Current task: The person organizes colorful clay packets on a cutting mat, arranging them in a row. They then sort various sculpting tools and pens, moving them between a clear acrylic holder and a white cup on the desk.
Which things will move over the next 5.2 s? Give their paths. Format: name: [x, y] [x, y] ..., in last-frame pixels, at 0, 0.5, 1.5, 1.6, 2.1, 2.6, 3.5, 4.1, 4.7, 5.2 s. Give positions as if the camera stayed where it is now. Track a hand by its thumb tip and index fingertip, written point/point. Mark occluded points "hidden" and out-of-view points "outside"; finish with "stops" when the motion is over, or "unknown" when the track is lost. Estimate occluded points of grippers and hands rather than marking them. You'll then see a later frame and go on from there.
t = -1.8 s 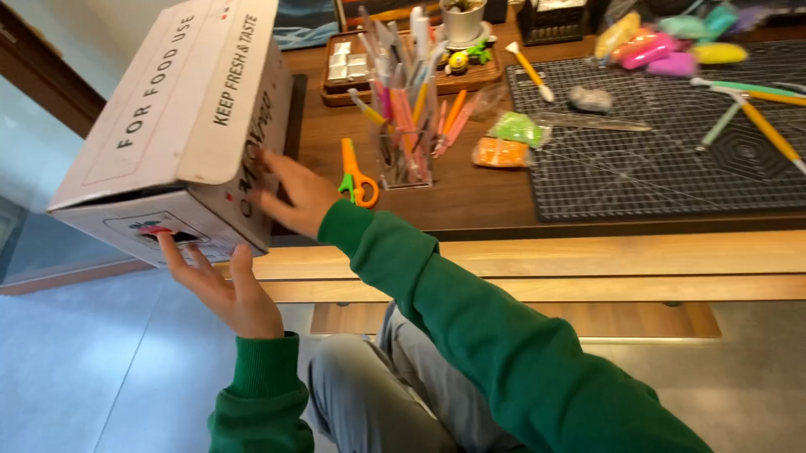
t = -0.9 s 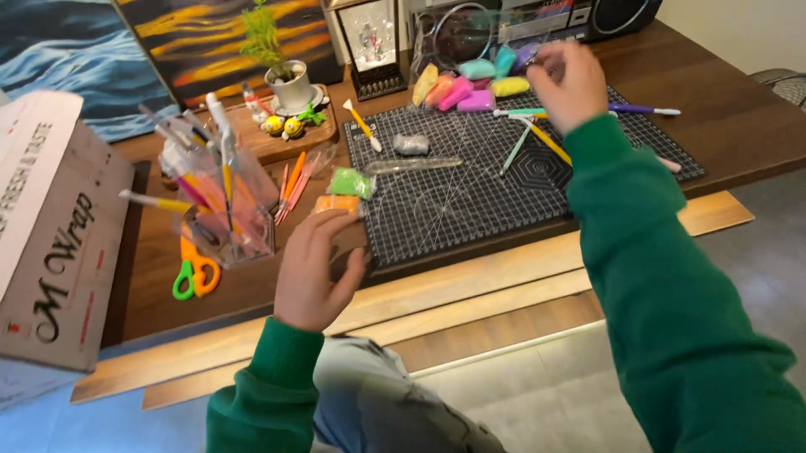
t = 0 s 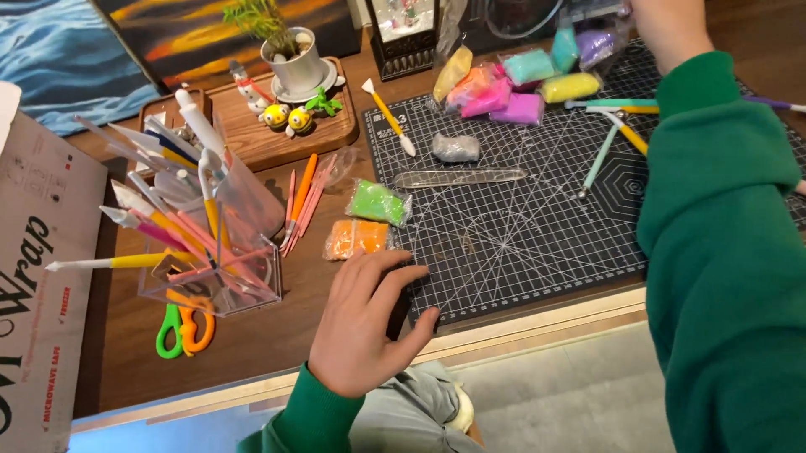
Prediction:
clear plastic bag of colorful clay packets: [529, 69] [509, 73] [504, 100] [507, 109] [487, 109] [481, 104] [474, 111] [466, 110] [474, 112] [482, 113]
light blue clay packet: [528, 67] [528, 67] [499, 100] [497, 110] [478, 111] [456, 114] [473, 118] [439, 108] [436, 139] [440, 137]
lilac pink clay packet: [518, 109] [518, 109] [489, 127] [487, 133] [448, 137] stops
yellow clay packet: [570, 87] [570, 87] [549, 115] [551, 127] [535, 130] [514, 135] stops
teal clay packet: [564, 49] [564, 49] [541, 86] [540, 95] [528, 105] [516, 115] stops
purple clay packet: [597, 47] [597, 47] [571, 71] [571, 80] [538, 77] stops
left hand: [435, 310]/[425, 272] [474, 129]/[396, 31] [449, 127]/[414, 79] [448, 147]/[414, 93] [432, 153]/[393, 91] [435, 173]/[396, 94] [432, 163]/[397, 93] [445, 159]/[362, 53] [445, 159]/[442, 116] [445, 155]/[446, 112]
right hand: outside [588, 9]/[573, 15] [571, 99]/[558, 65] [570, 110]/[563, 72] [446, 138]/[457, 124] [427, 145]/[426, 116] [455, 142]/[448, 104] [443, 123]/[439, 58] [450, 134]/[440, 97] [462, 139]/[463, 112]

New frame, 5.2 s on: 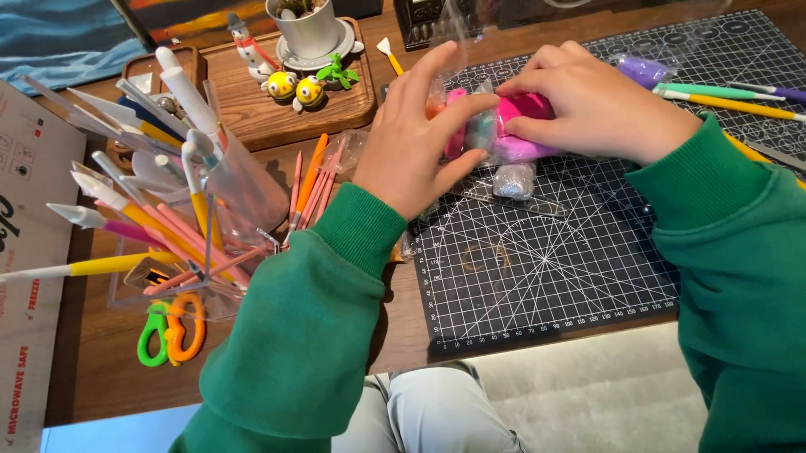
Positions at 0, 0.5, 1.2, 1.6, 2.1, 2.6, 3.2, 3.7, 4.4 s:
magenta clay packet: [523, 111] [532, 82] [501, 97] [500, 90] [535, 54] [536, 50] [519, 80] [500, 98] [500, 109]
lilac pink clay packet: [523, 148] [523, 148] [523, 148] [523, 148] [523, 148] [523, 148] [523, 148] [523, 148] [539, 136]
right hand: [502, 131]/[503, 97] [513, 96]/[529, 62] [508, 98]/[494, 66] [498, 124]/[507, 61] [524, 74]/[553, 48] [528, 69]/[532, 56] [510, 89]/[540, 68] [512, 118]/[489, 75] [508, 153]/[506, 114]

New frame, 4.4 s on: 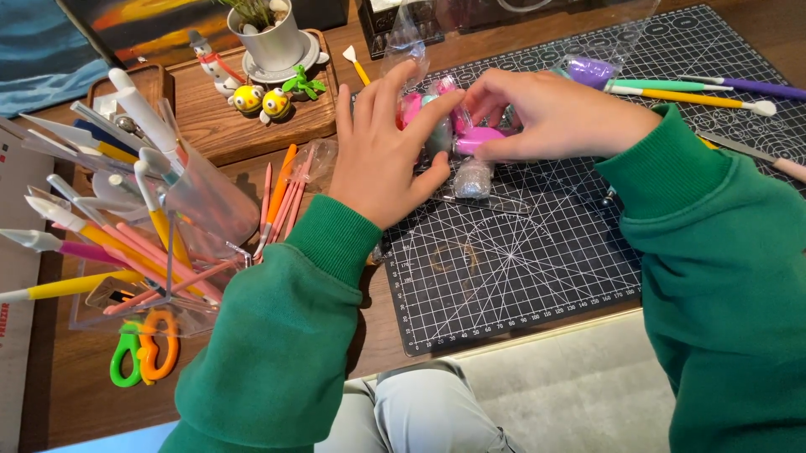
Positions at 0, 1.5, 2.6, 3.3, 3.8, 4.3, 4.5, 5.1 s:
clear plastic bag of colorful clay packets: [485, 101] [485, 97] [479, 93] [462, 93] stops
light blue clay packet: [437, 126] [431, 113] [427, 106] stops
lilac pink clay packet: [479, 140] [471, 110] [468, 112] stops
yellow clay packet: hidden hidden [522, 103] [484, 116] stops
teal clay packet: hidden hidden [503, 74] [494, 85] [502, 51] [511, 89] [513, 81] [505, 85]
purple clay packet: [589, 70] [589, 70] [589, 70] [589, 70] [589, 70] [589, 70] [589, 70] [548, 103]
left hand: [443, 154]/[457, 95] [434, 152]/[460, 94] [430, 154]/[463, 101] stops
right hand: [470, 156]/[467, 117] [456, 144]/[447, 87] [512, 99]/[512, 81] [517, 80]/[512, 76] [508, 78]/[502, 13] [512, 127]/[495, 59] [518, 132]/[498, 38] [541, 122]/[510, 50]

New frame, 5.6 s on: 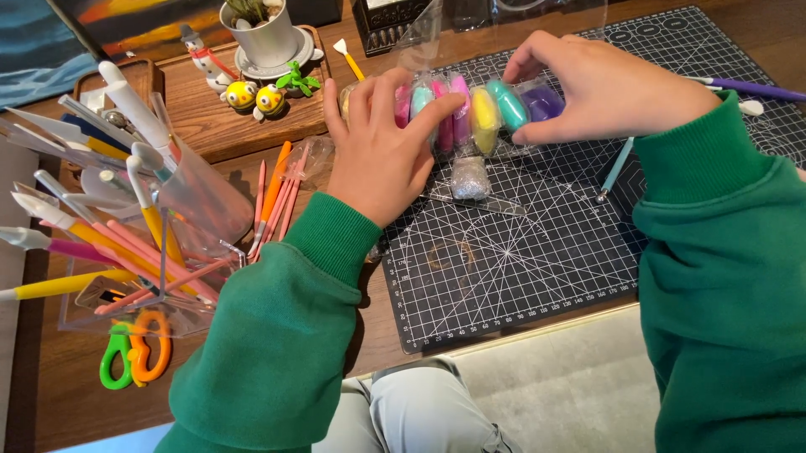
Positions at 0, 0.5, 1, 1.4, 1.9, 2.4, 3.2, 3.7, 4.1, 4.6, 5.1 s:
gray clay packet: [470, 179] [470, 179] [470, 179] [470, 179] [470, 179] [470, 179] [475, 164] [593, 37] [585, 40] [574, 45] [574, 94]
purple clay packet: [543, 103] [543, 103] [543, 103] [549, 106] [549, 88] [544, 97] stops
right hand: [519, 143]/[510, 77] [520, 126]/[495, 94] [522, 121]/[517, 67] [531, 78]/[541, 60] [541, 89]/[533, 54] [542, 119]/[549, 73] [494, 186]/[454, 157] [608, 58]/[671, 73] unknown

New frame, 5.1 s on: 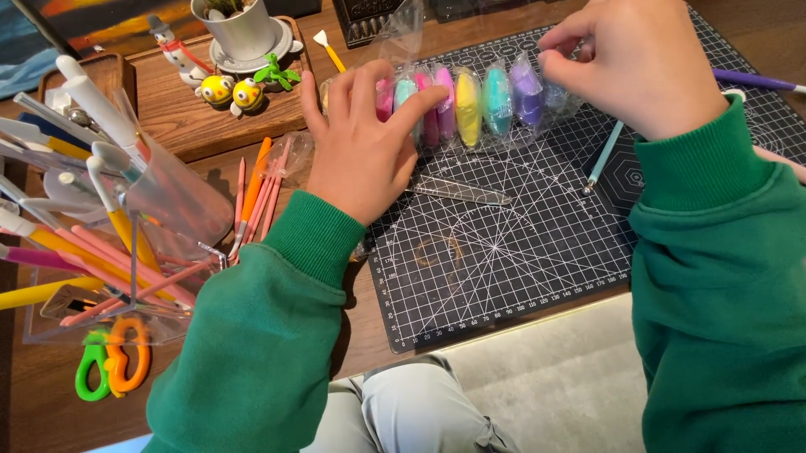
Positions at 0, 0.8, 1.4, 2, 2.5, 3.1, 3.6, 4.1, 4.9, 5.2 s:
clear plastic bag of colorful clay packets: [446, 91] [449, 91] [449, 90] [451, 90] [459, 88] [462, 91] [460, 91] [468, 92] [465, 96] [468, 87]
gray clay packet: [557, 86] [554, 75] [554, 75] [554, 75] [566, 76] [573, 78] hidden hidden hidden [568, 70]
green clay packet: hidden [366, 203] [439, 161] outside [575, 2] outside [552, 42] [567, 32] [552, 18] [448, 198]
magenta clay packet: [428, 113] [425, 114] [425, 113] [428, 111] [438, 109] [444, 110] [439, 112] [450, 114] [447, 117] [448, 99]
light blue clay packet: [405, 98] [403, 114] [404, 117] [405, 117] [419, 116] [425, 118] [418, 116] [430, 118] [427, 121] [430, 113]
lilac pink clay packet: [446, 103] [442, 104] [444, 105] [445, 106] [456, 105] [463, 105] [457, 105] [468, 107] [464, 110] [467, 95]
yellow clay packet: [469, 107] [469, 107] [469, 107] [469, 107] [478, 104] [485, 106] [479, 107] [488, 106] [485, 109] [487, 95]
teal clay packet: [497, 99] [497, 99] [497, 99] [497, 99] [508, 96] [515, 98] [508, 100] [518, 97] [513, 100] [513, 92]
purple clay packet: [526, 93] [526, 93] [526, 93] [526, 93] [538, 85] [546, 89] [542, 106] [548, 95] [544, 89] [543, 87]
left hand: [402, 144]/[436, 91] [388, 126]/[432, 89] [392, 132]/[431, 93] [385, 126]/[431, 88] [379, 126]/[359, 6] [398, 120]/[346, 12] [414, 180]/[377, 36] [406, 152]/[373, 32] [410, 152]/[381, 48] [417, 163]/[387, 54]
right hand: [553, 54]/[549, 46] [405, 205]/[399, 200] [494, 121]/[484, 123] outside outside outside [579, 7]/[592, 17] outside/[614, 10] outside/[590, 3] [423, 182]/[433, 178]

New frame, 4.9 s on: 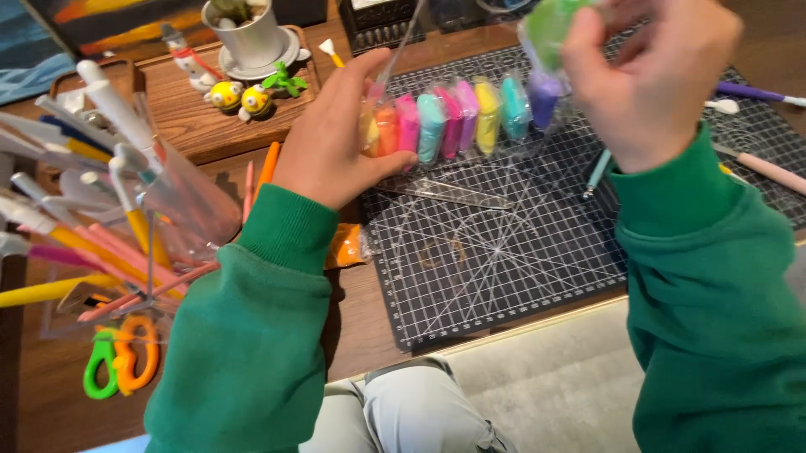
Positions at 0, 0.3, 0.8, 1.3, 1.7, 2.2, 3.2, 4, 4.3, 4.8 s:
clear plastic bag of colorful clay packets: [469, 103] [471, 95] [474, 101] [477, 104] [475, 107] [473, 107] [470, 101] [468, 74] [464, 78] [467, 108]
gray clay packet: hidden [569, 79] [570, 76] hidden hidden hidden hidden [600, 54] [596, 80] [586, 109]
green clay packet: [552, 30] [452, 201] [476, 210] stops
orange clay packet: [348, 245] [348, 245] [340, 256] [575, 38] [551, 51] [548, 65] [541, 89] [543, 64] [540, 75] [536, 106]
magenta clay packet: [451, 123] [452, 106] [454, 123] [458, 123] [459, 124] [455, 124] [452, 124] [448, 97] [443, 101] [447, 130]
light blue clay packet: [431, 127] [434, 120] [434, 128] [436, 127] [437, 127] [436, 129] [430, 128] [421, 99] [413, 99] [422, 133]
lilac pink clay packet: [467, 117] [471, 103] [471, 118] [475, 118] [475, 119] [472, 118] [468, 119] [466, 92] [460, 96] [464, 126]
yellow clay packet: [487, 116] [489, 103] [491, 117] [500, 117] [498, 117] [494, 116] [491, 118] [490, 87] [485, 91] [487, 122]
teal clay packet: [515, 107] [518, 98] [519, 108] [523, 108] [524, 109] [519, 108] [521, 111] [515, 74] [512, 79] [511, 110]
purple clay packet: [545, 97] [549, 91] [549, 96] [552, 97] [552, 117] [554, 119] [568, 90] [567, 67] [563, 72] [560, 102]
left hand: [414, 157]/[388, 56] [421, 167]/[394, 62] [418, 161]/[393, 65] [421, 159]/[394, 64] [421, 161]/[394, 65] [422, 163]/[391, 66] [422, 166]/[366, 46] [385, 133]/[345, 64] [371, 116]/[344, 81] [379, 130]/[363, 94]
right hand: [582, 8]/[589, 16] [426, 185]/[437, 182] [357, 250]/[361, 240] [581, 12]/[601, 21] [537, 55]/[544, 37] [531, 59]/[551, 45] [611, 25]/outside [574, 74]/[565, 37] [578, 73]/[570, 50] [577, 99]/[547, 38]

